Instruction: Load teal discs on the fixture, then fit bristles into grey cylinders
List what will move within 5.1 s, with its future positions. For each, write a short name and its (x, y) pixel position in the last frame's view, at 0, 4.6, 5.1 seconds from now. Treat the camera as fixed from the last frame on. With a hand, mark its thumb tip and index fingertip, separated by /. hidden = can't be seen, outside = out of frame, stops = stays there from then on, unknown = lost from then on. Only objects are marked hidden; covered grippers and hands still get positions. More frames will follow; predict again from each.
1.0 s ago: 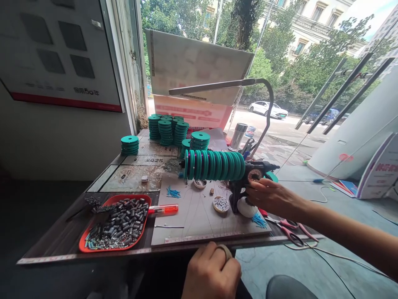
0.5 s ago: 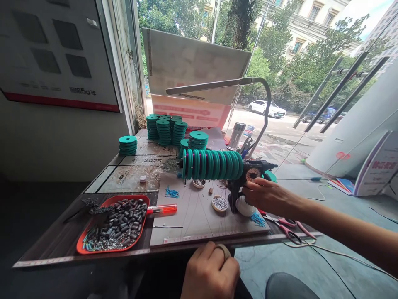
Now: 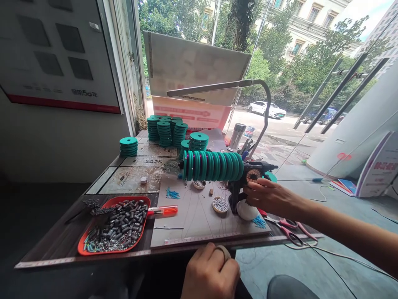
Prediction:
bundle of blue-tipped bristles: hidden (153, 271) (137, 289)
left hand: (232, 259)/(230, 272) (164, 280)/(164, 277) (153, 291)/(150, 296)
right hand: (252, 195)/(250, 198) (266, 248)/(262, 256) unknown

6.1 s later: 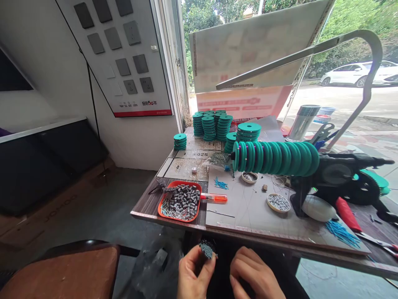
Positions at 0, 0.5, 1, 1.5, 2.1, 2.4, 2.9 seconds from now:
bundle of blue-tipped bristles: (206, 250) (206, 260) (203, 247) (197, 242) (199, 247) (207, 258) (212, 263)
left hand: (220, 253)/(215, 262) (225, 257)/(217, 263) (212, 249)/(215, 262) (201, 240)/(199, 244) (215, 248)/(209, 251) (221, 255)/(215, 264) (227, 263)/(224, 278)
right hand: (235, 267)/(240, 283) (234, 271)/(237, 281) (234, 267)/(224, 262) (242, 268)/(236, 274) (239, 270)/(237, 284) (236, 263)/(237, 277) (235, 267)/(224, 261)

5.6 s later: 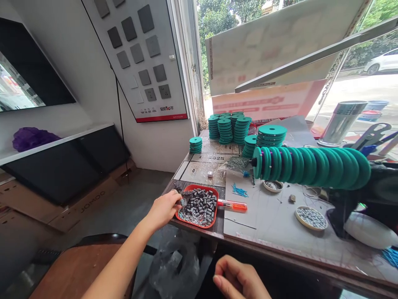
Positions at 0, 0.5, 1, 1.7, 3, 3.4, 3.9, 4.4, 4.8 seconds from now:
bundle of blue-tipped bristles: (183, 202) (195, 247) (193, 249) (193, 251) (201, 253) stops
left hand: (179, 205)/(180, 208) (230, 263)/(212, 252) (228, 260)/(209, 250) (230, 262)/(209, 251) (212, 253)/(210, 251) (217, 257)/(217, 261) (217, 257)/(214, 257) (215, 255)/(212, 256) (221, 260)/(217, 263)

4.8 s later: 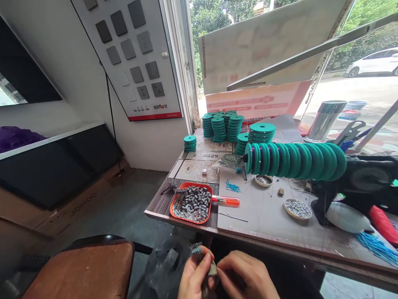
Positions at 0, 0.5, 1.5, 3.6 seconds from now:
right hand: (224, 265)/(222, 275) (227, 261)/(225, 272) (226, 265)/(224, 275) (224, 261)/(221, 262)

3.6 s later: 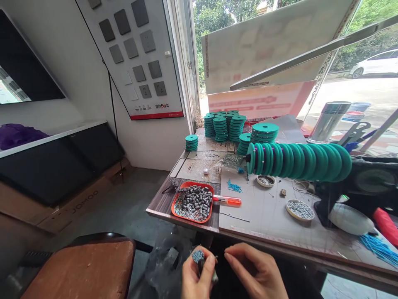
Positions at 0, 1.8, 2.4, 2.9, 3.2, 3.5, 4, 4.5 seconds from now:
bundle of blue-tipped bristles: (198, 257) (198, 259) (203, 260) (201, 261) (200, 261) (200, 262) (200, 250) (218, 248)
left hand: (217, 254)/(211, 262) (219, 253)/(215, 264) (225, 258)/(219, 266) (222, 256)/(218, 269) (219, 255)/(219, 269) (219, 255)/(218, 270) (221, 250)/(219, 259) unknown

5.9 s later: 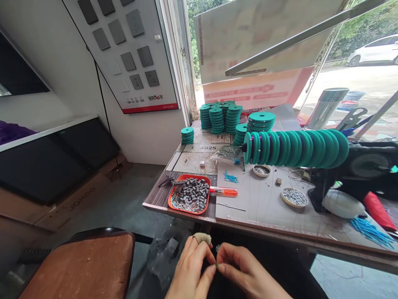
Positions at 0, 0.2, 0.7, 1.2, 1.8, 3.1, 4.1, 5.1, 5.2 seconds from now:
left hand: (213, 265)/(212, 267) (213, 265)/(212, 263) (210, 260)/(212, 254) (216, 264)/(213, 272) (211, 271)/(213, 274) (214, 266)/(214, 273) (210, 265)/(212, 270) (212, 264)/(214, 274) (213, 264)/(214, 273)

